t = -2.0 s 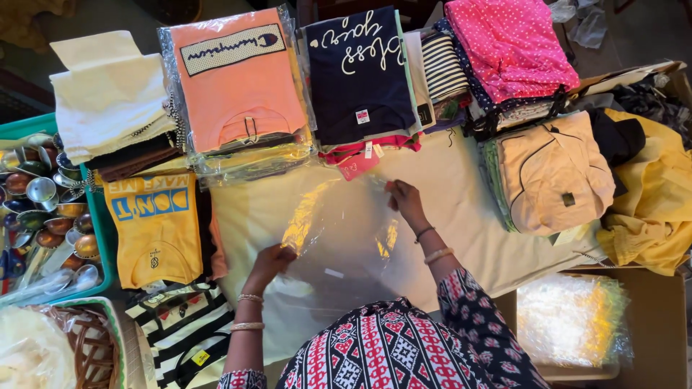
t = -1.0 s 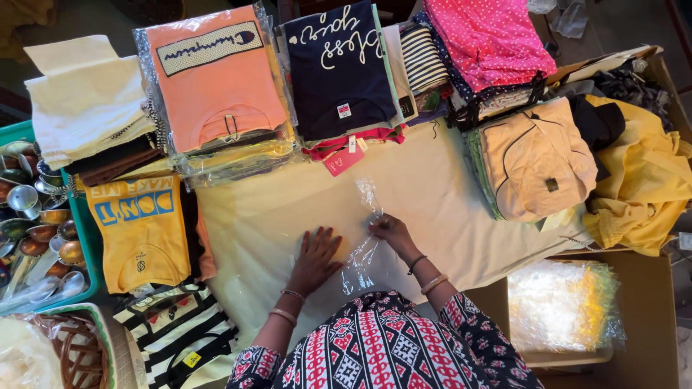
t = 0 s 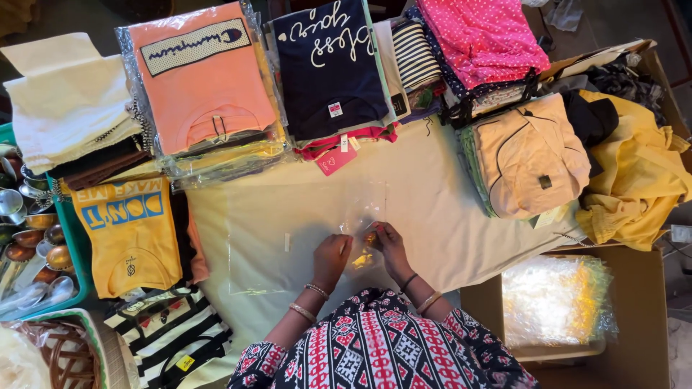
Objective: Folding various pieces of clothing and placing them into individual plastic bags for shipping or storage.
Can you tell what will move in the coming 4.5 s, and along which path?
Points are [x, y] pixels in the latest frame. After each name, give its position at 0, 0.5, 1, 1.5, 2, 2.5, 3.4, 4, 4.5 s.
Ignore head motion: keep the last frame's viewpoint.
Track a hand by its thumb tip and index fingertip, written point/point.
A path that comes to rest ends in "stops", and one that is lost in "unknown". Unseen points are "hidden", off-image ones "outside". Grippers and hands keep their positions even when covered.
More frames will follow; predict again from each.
clear plastic bag: [308, 238] [329, 248] [285, 245] [285, 245] [285, 245] [285, 245] [285, 245] [316, 239] [334, 247]
pink cartoon duck T-shirt: [197, 251] [197, 251] [197, 251] [197, 251] [181, 230] [154, 225] [261, 251] [368, 205] [429, 236]
yellow printed T-shirt with black garment bunch: [129, 234] [129, 234] [108, 236] [117, 228] [101, 233] [72, 247] [129, 226] [148, 228] [148, 228]
left hand: [352, 242]/[349, 240] [360, 264]/[358, 248] [182, 243]/[136, 236] [157, 229]/[119, 223] [121, 252]/[96, 250] [99, 270]/[78, 264] [174, 233]/[132, 220] [317, 247]/[306, 245] [283, 219]/[299, 216]
right hand: [380, 227]/[372, 226] [387, 245]/[402, 224] [296, 226]/[288, 219] [207, 215]/[201, 206] [160, 226]/[167, 206] [133, 241]/[142, 236] [259, 241]/[252, 232] [383, 202]/[375, 189] [436, 241]/[430, 223]

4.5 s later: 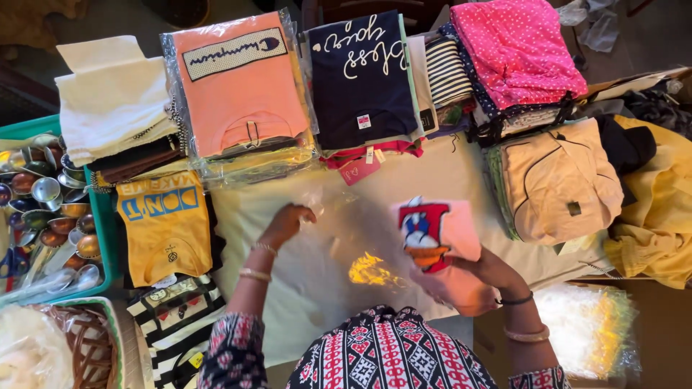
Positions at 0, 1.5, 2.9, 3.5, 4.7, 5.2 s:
clear plastic bag: [346, 254] [357, 225] [367, 235] [369, 232] [351, 207] [347, 219]
pink cartoon duck T-shirt: [443, 254] [396, 239] [449, 235] [488, 256] [479, 252] [474, 244]
left hand: [298, 221]/[314, 220] [376, 240]/[365, 233] [390, 289]/[377, 266] [403, 286]/[389, 262] [367, 250]/[369, 247] [380, 259]/[373, 263]
right hand: [450, 261]/[446, 241] [408, 235]/[414, 215] [454, 228]/[453, 213] [488, 252]/[499, 248] [477, 254]/[482, 244] [476, 247]/[482, 238]

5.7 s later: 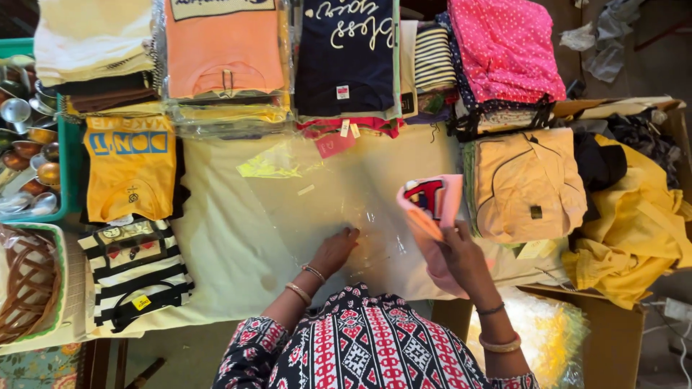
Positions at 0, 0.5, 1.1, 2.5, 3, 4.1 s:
clear plastic bag: [322, 211] [310, 201] [323, 192] [318, 184] [328, 194] [340, 201]
pink cartoon duck T-shirt: [438, 229] [386, 252] [347, 226] [326, 180] [323, 177] [341, 193]
left hand: [360, 247]/[355, 237] [354, 224]/[355, 223] [370, 250]/[380, 236] [359, 245]/[361, 235] [367, 264]/[373, 249] [353, 280]/[368, 259]
right hand: [437, 244]/[441, 230] [386, 274]/[382, 260] [357, 254]/[355, 244] [327, 212]/[328, 198] [315, 191]/[325, 181] [314, 222]/[312, 197]

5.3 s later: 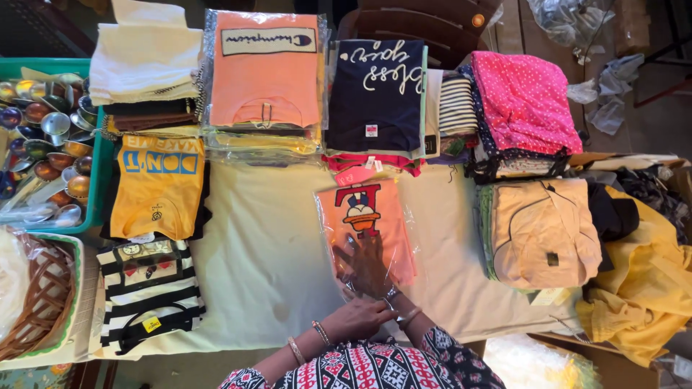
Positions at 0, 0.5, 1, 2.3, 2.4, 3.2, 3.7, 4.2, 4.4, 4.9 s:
clear plastic bag: [365, 240] [368, 245] [374, 252] [380, 246] [379, 245] [375, 246] [367, 232] [365, 225] [364, 230] [366, 233]
left hand: [379, 324]/[395, 314] [376, 331]/[388, 320] [354, 324]/[353, 301] [346, 325]/[352, 313] [345, 327]/[353, 313] [345, 293]/[339, 296] [320, 280]/[319, 275] [316, 264]/[311, 260] [315, 276]/[315, 268] [317, 276]/[311, 275]
right hand: [337, 274]/[335, 247] [385, 287]/[398, 259] [411, 350]/[406, 335] [355, 301]/[347, 281] [356, 302]/[348, 281] [414, 288]/[430, 264] [409, 294]/[414, 262] [416, 270]/[412, 264] [411, 282]/[405, 275] [417, 282]/[416, 272]

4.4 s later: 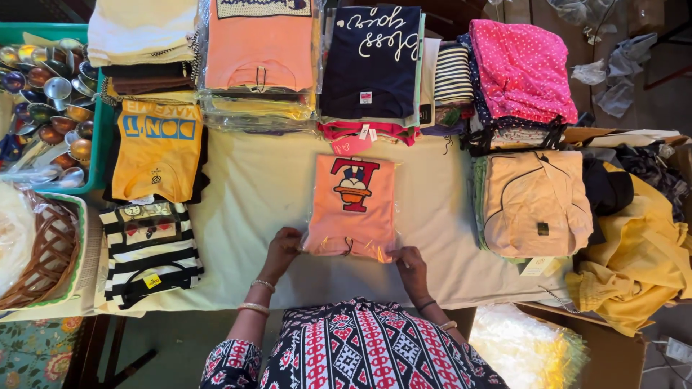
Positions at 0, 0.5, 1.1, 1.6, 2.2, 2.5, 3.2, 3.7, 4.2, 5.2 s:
clear plastic bag: [353, 207] [354, 210] [369, 215] stops
pink cartoon duck T-shirt: [353, 207] [354, 210] [367, 206] stops
left hand: [304, 251]/[303, 244] [305, 251]/[299, 250] [336, 261]/[325, 252] [367, 301]/[371, 291] [373, 300]/[366, 286] [363, 289]/[361, 286] [369, 295]/[367, 290] [367, 296]/[365, 292] [361, 297]/[360, 294] [337, 267]/[335, 269]
right hand: [396, 260]/[391, 252] [403, 260]/[402, 251] [421, 253]/[432, 235] [408, 297]/[411, 301] [397, 298]/[408, 276] [390, 302]/[393, 286] [375, 269]/[372, 261] [368, 265]/[364, 255] [374, 269]/[379, 245] [415, 258]/[413, 251]

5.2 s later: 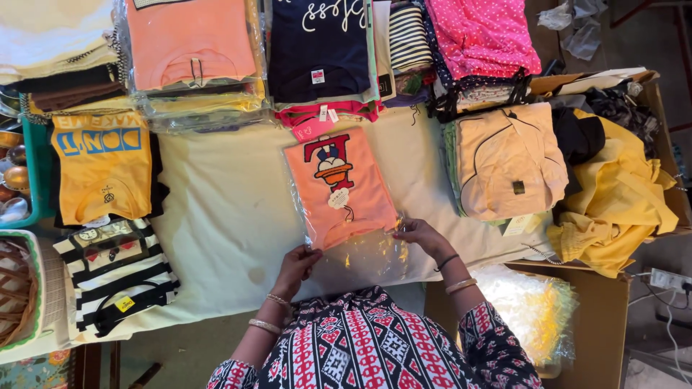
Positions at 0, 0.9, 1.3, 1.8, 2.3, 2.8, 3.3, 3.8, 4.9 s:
clear plastic bag: [344, 198] [340, 200] [337, 198] [340, 202] [339, 199] [339, 199] [338, 200] [310, 218] [169, 11]
pink cartoon duck T-shirt: [341, 188] [340, 199] [337, 198] [340, 202] [339, 199] [339, 199] [338, 200] [310, 218] [169, 11]
left hand: [318, 254]/[317, 256] [299, 265]/[298, 263] [338, 253]/[333, 226] [341, 257]/[343, 231] [346, 234]/[340, 206] [312, 238]/[289, 231] [311, 231]/[297, 232] [274, 248]/[268, 225] [147, 40]/[105, 7]
right hand: [395, 233]/[392, 226] [398, 244]/[400, 240] [392, 237]/[398, 233] [365, 215]/[370, 191] [343, 195]/[345, 172] [380, 216]/[400, 199] [376, 214]/[393, 205] [350, 239]/[355, 218] [234, 43]/[236, 15]

